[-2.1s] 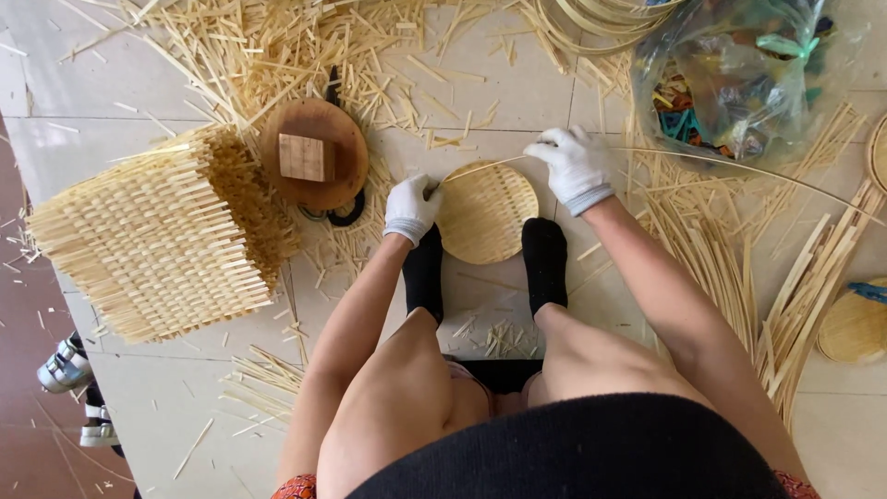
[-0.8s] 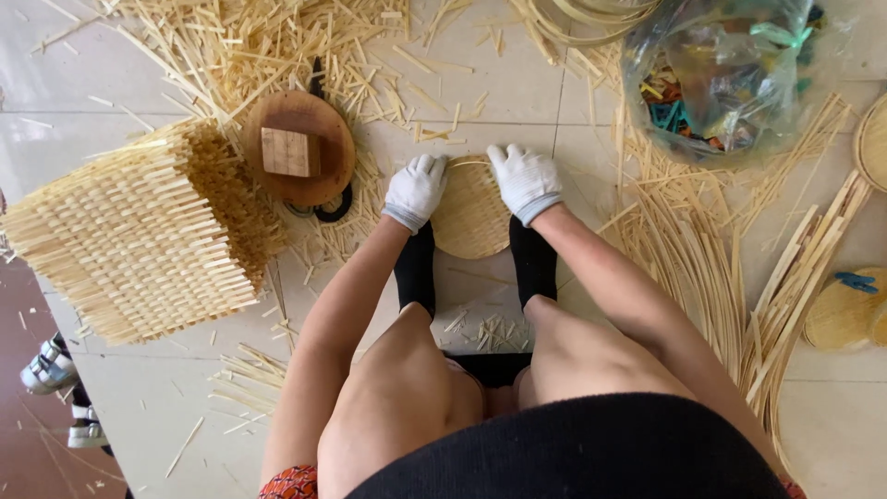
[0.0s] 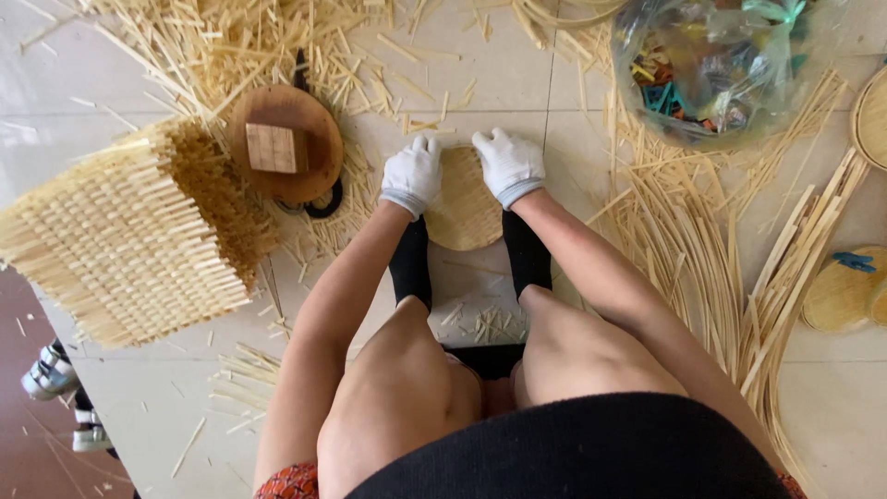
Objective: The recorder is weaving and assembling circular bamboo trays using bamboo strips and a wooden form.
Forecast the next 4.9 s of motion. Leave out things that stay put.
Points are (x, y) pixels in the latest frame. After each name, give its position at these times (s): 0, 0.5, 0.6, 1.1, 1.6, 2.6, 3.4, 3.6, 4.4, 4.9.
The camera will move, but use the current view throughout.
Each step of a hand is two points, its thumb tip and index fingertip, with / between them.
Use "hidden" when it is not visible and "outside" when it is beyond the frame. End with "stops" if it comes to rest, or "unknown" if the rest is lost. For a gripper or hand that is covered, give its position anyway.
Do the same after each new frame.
round woven bamboo tray: (463, 200) (470, 199) (469, 199) (469, 197) (467, 198) (471, 197) (460, 195) (464, 192) (487, 182) (471, 197)
long thin bamboo strip: (462, 146) (536, 185) (569, 225) (570, 239) (472, 146) (537, 184) (451, 142) (490, 143) (495, 120) (457, 148)
yellow clip: hidden hidden hidden (684, 26) (541, 238) hidden (463, 142) (452, 135) (435, 203) (433, 221)
left hand: (436, 160)/(432, 152) (442, 160)/(440, 151) (440, 159)/(439, 150) (439, 158)/(439, 148) (437, 158)/(439, 145) (437, 158)/(440, 147) (437, 158)/(439, 141) (427, 157)/(426, 142) (440, 165)/(433, 160) (422, 200)/(413, 198)
right hand: (479, 153)/(479, 145) (523, 125)/(538, 112) (628, 77)/(631, 66) (693, 46)/(699, 50) (496, 124)/(482, 119) (563, 232)/(567, 233) (469, 147)/(461, 128) (501, 178)/(509, 145) (516, 126)/(521, 120) (485, 153)/(483, 137)

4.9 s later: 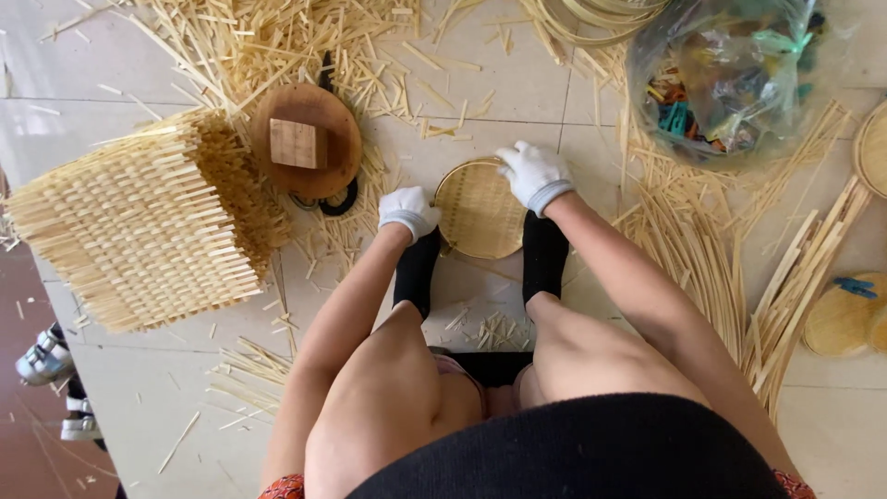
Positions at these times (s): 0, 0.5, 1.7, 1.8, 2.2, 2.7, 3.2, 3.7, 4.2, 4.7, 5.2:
round woven bamboo tray: (484, 209) (480, 206) (478, 204) (477, 203) (475, 200) (473, 194) (477, 205) (473, 199) (479, 209) stops
long thin bamboo strip: (474, 161) (472, 157) (474, 156) (474, 154) (475, 150) (475, 137) (473, 154) (474, 147) (466, 160) (455, 162) (465, 157)
yellow clip: (446, 229) (443, 247) (509, 250) (507, 249) (504, 246) (522, 197) hidden hidden hidden hidden hidden
left hand: (436, 209)/(427, 207) (451, 163)/(447, 163) (434, 191)/(440, 156) (444, 180)/(444, 159) (458, 152)/(452, 150) (431, 177)/(426, 166) (435, 204)/(449, 155) (446, 164)/(457, 145) (442, 184)/(441, 174) (441, 181)/(437, 174) (445, 169)/(439, 173)
right hand: (501, 168)/(500, 152) (493, 165)/(496, 159) (503, 166)/(503, 151) (502, 167)/(503, 153) (504, 159)/(506, 153) (505, 143)/(516, 142) (500, 163)/(498, 153) (488, 164)/(491, 150) (481, 160)/(486, 146) (474, 153)/(474, 148) (483, 177)/(485, 167)

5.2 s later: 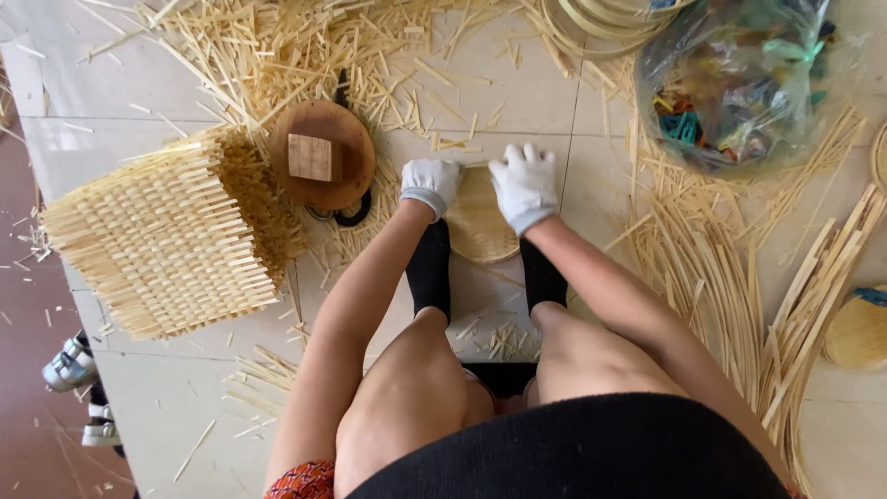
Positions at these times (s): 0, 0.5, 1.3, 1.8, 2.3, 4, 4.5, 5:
round woven bamboo tray: (482, 213) (481, 217) (483, 204) (485, 218) (482, 220) (611, 102) hidden hidden
yellow clip: hidden hidden hidden (513, 177) (480, 173) (692, 109) hidden hidden
square woven bamboo mat: (157, 241) (157, 241) (157, 241) (157, 241) (157, 241) (157, 241) (157, 241) (168, 285)
left hand: (454, 177)/(449, 180) (454, 178)/(449, 179) (463, 156)/(448, 163) (451, 181)/(449, 183) (456, 184)/(449, 189) (423, 193)/(410, 161) (222, 264)/(211, 241) (131, 299)/(118, 297)
right hand: (491, 184)/(494, 174) (501, 171)/(493, 152) (500, 161)/(494, 155) (501, 193)/(515, 161) (476, 178)/(481, 162) (673, 138)/(667, 138) unknown

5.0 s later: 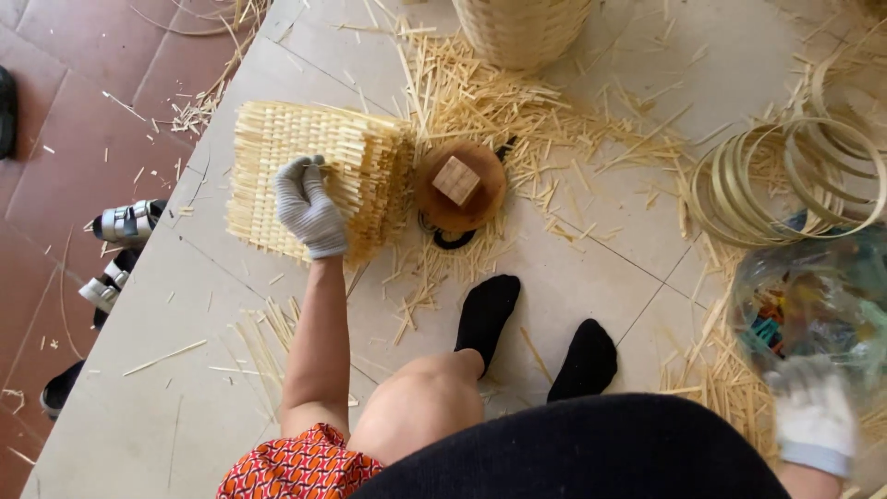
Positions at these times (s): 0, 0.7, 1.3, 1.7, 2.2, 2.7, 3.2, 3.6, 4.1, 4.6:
square woven bamboo mat: (299, 180) (294, 185) (522, 223) (560, 299) (534, 303) (529, 297) (530, 293) (541, 299) (545, 294) (549, 297)
round wooden form with block handle: (460, 184) (460, 184) (464, 188) (466, 190) (523, 270) (537, 303) (536, 299) (542, 304) stops
left hand: (310, 169)/(307, 162) (367, 201)/(366, 189) (536, 299)/(554, 293) (513, 231)/(509, 183) (555, 274)/(570, 251) (555, 325)/(564, 270) (556, 320)/(565, 265) (562, 323)/(572, 265) (480, 303)/(473, 299) (444, 252)/(442, 258)
right hand: outside/(872, 372) (790, 352)/(774, 343) (709, 314)/(644, 303) (622, 324)/(615, 317) (588, 317)/(586, 308) (593, 316)/(583, 305) (598, 310)/(585, 300) (582, 308)/(574, 303) (584, 311)/(581, 299) (585, 311)/(582, 298)

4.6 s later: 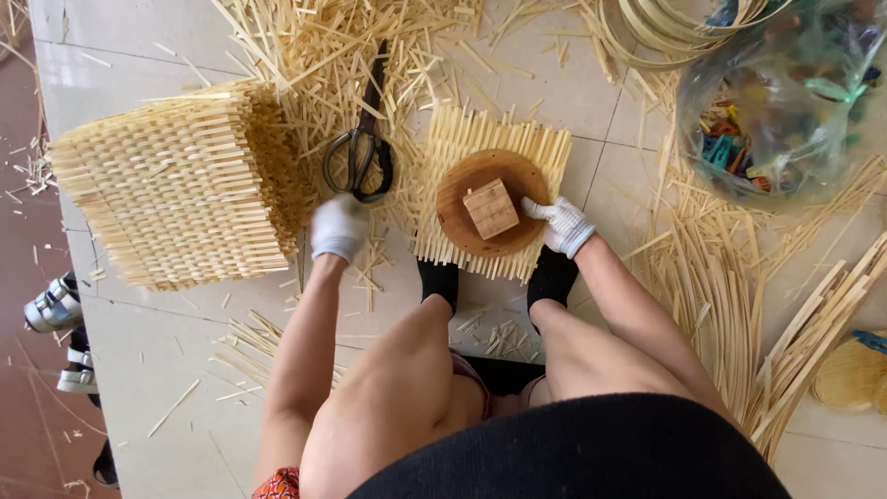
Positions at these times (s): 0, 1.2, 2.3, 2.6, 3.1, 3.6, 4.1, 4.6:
square woven bamboo mat: (493, 194) (495, 192) (492, 189) (504, 163) (501, 191) (500, 167) stops
few short bamboo strips: hidden (392, 187) (222, 384) hidden hidden hidden hidden hidden
left hand: (356, 210)/(358, 217) (399, 242)/(401, 250) (271, 411)/(264, 415) (325, 363)/(309, 354) (460, 222)/(484, 200) (466, 229)/(498, 179) (456, 218)/(493, 181) (456, 227)/(495, 183)
right hand: (525, 201)/(519, 186) (527, 198)/(522, 185) (526, 194)/(516, 186) (525, 211)/(524, 189) (539, 212)/(503, 214) (514, 237)/(512, 173) (513, 232)/(506, 176) (515, 229)/(507, 177)

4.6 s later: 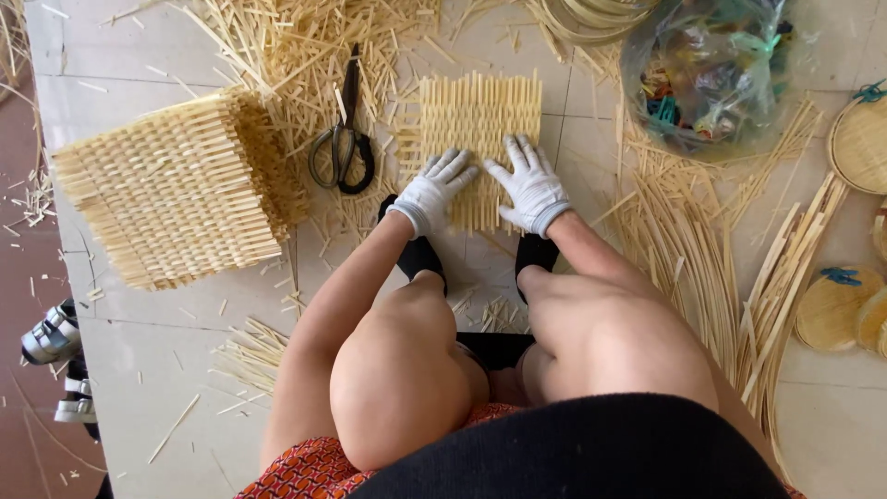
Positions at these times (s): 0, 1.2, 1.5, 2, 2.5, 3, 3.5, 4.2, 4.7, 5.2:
left hand: (444, 215)/(476, 165) (458, 156)/(446, 96) (453, 160)/(442, 100) (450, 159)/(447, 104) (479, 212)/(477, 148) (476, 213)/(481, 158) (468, 206)/(480, 157) (448, 160)/(420, 141) (446, 168)/(441, 142) (450, 172)/(459, 143)
right hand: (501, 210)/(487, 159) (502, 169)/(503, 78) (501, 173)/(498, 96) (499, 167)/(507, 86) (482, 226)/(498, 140) (472, 199)/(497, 145) (449, 135)/(458, 98) (501, 163)/(534, 147) (502, 161)/(536, 152) outside

